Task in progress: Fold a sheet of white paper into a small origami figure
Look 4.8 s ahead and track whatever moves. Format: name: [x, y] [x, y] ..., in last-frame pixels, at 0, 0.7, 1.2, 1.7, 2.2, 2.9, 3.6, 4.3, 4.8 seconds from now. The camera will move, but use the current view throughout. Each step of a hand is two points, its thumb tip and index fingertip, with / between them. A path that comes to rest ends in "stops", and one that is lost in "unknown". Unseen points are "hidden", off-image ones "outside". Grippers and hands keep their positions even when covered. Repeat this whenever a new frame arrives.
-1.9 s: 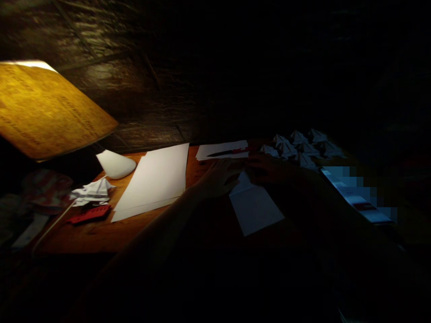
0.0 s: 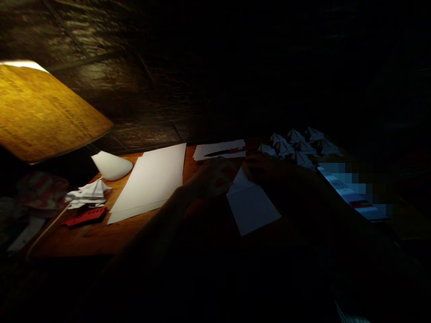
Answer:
left hand: [231, 185]/[231, 186] [231, 192]/[225, 197] [231, 193]/[230, 194] [234, 183]/[242, 171] [234, 186]/[244, 167] [238, 182]/[244, 168] [241, 185]/[244, 167] [245, 192]/[245, 166] [237, 184]/[234, 183]

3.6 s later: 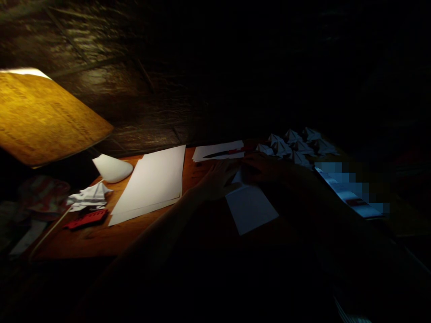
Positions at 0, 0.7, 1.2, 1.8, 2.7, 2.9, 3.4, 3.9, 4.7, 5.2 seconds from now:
creased white origami paper: [249, 203] [250, 203] [249, 203] [249, 203] [231, 188] [231, 186] [239, 181] [238, 184] [240, 192] [241, 187]
left hand: [240, 185]/[243, 168] [244, 193]/[243, 167] [236, 185]/[232, 184] [235, 187]/[228, 192] [224, 171]/[231, 165] [221, 168]/[222, 166] [225, 169]/[222, 156] [226, 164]/[221, 158] [217, 156]/[227, 158] [227, 165]/[225, 156]
right hand: [248, 179]/[239, 164] [248, 179]/[241, 166] [249, 179]/[241, 166] [249, 179]/[241, 166] [243, 167]/[239, 157] [244, 172]/[241, 147] [239, 168]/[237, 160] [238, 170]/[235, 165] [238, 176]/[231, 165] [240, 175]/[230, 165]

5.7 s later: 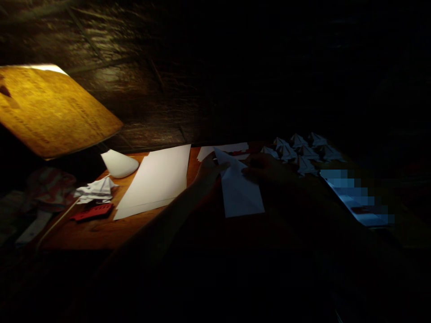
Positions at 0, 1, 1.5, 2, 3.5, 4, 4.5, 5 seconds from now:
left hand: [233, 164]/[226, 155] [236, 165]/[233, 167] [231, 158]/[229, 163] [224, 155]/[221, 165] [215, 152]/[211, 160] [231, 162]/[229, 162] [231, 162]/[231, 163] [222, 153]/[227, 159]
right hand: [242, 171]/[241, 167] [244, 163]/[251, 169] [243, 168]/[255, 172] [239, 178]/[249, 181] [238, 178]/[248, 184] [240, 169]/[247, 176] [243, 167]/[246, 173] [243, 170]/[239, 162]

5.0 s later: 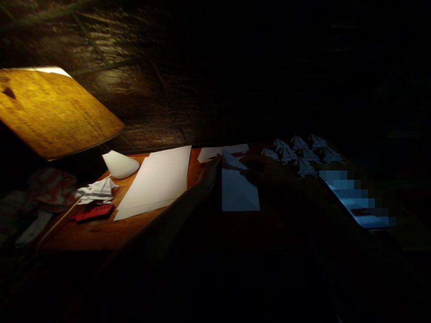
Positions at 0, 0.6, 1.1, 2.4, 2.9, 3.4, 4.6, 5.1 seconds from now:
creased white origami paper: [239, 185] [243, 185] [243, 178] [244, 184] [238, 175] [240, 175] [244, 179] [245, 186]
left hand: [223, 154]/[227, 160] [236, 168]/[231, 164] [237, 171]/[234, 163] [229, 169]/[232, 163] [231, 172]/[230, 159] [234, 175]/[234, 159] [228, 159]/[230, 160] [226, 159]/[233, 162]
right hand: [243, 172]/[239, 163] [246, 164]/[245, 166] [248, 162]/[246, 160] [249, 173]/[243, 167] [269, 136]/[253, 155] [254, 151]/[248, 158] [247, 163]/[250, 156] [247, 164]/[248, 163]

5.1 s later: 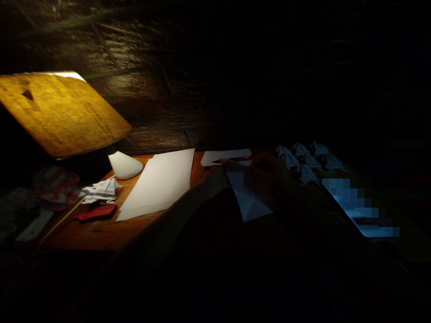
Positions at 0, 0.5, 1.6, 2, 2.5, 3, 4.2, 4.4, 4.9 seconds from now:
creased white origami paper: [247, 191] [242, 193] [246, 192] [249, 189] [248, 190] [250, 189] [250, 188] [250, 188] [255, 185]
right hand: [250, 169]/[251, 168] [243, 183]/[238, 175] [244, 176]/[241, 172] [246, 170]/[246, 171] [244, 169]/[247, 176] [243, 172]/[246, 175] [246, 170]/[250, 175] [246, 171]/[251, 176] [249, 172]/[247, 173]

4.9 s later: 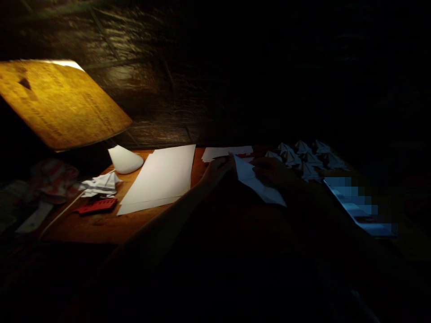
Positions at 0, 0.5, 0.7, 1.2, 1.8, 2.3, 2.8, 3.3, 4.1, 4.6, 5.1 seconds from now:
creased white origami paper: [256, 182] [250, 188] [251, 190] stops
left hand: [236, 161]/[233, 168] [233, 171]/[234, 171] [238, 177]/[238, 170] [236, 180]/[241, 178] [237, 186]/[242, 180] [237, 183]/[241, 178] [237, 184]/[239, 181] [237, 184]/[238, 183] [236, 183]/[238, 182] [224, 171]/[225, 171] [227, 171]/[227, 170]
right hand: [251, 169]/[248, 170] [254, 178]/[247, 172] [253, 177]/[241, 169] [247, 184]/[242, 174] [245, 186]/[244, 175] [249, 191]/[239, 179] [252, 199]/[243, 180] [252, 198]/[243, 184] [252, 198]/[243, 185] [250, 197]/[243, 182] [251, 197]/[241, 185]

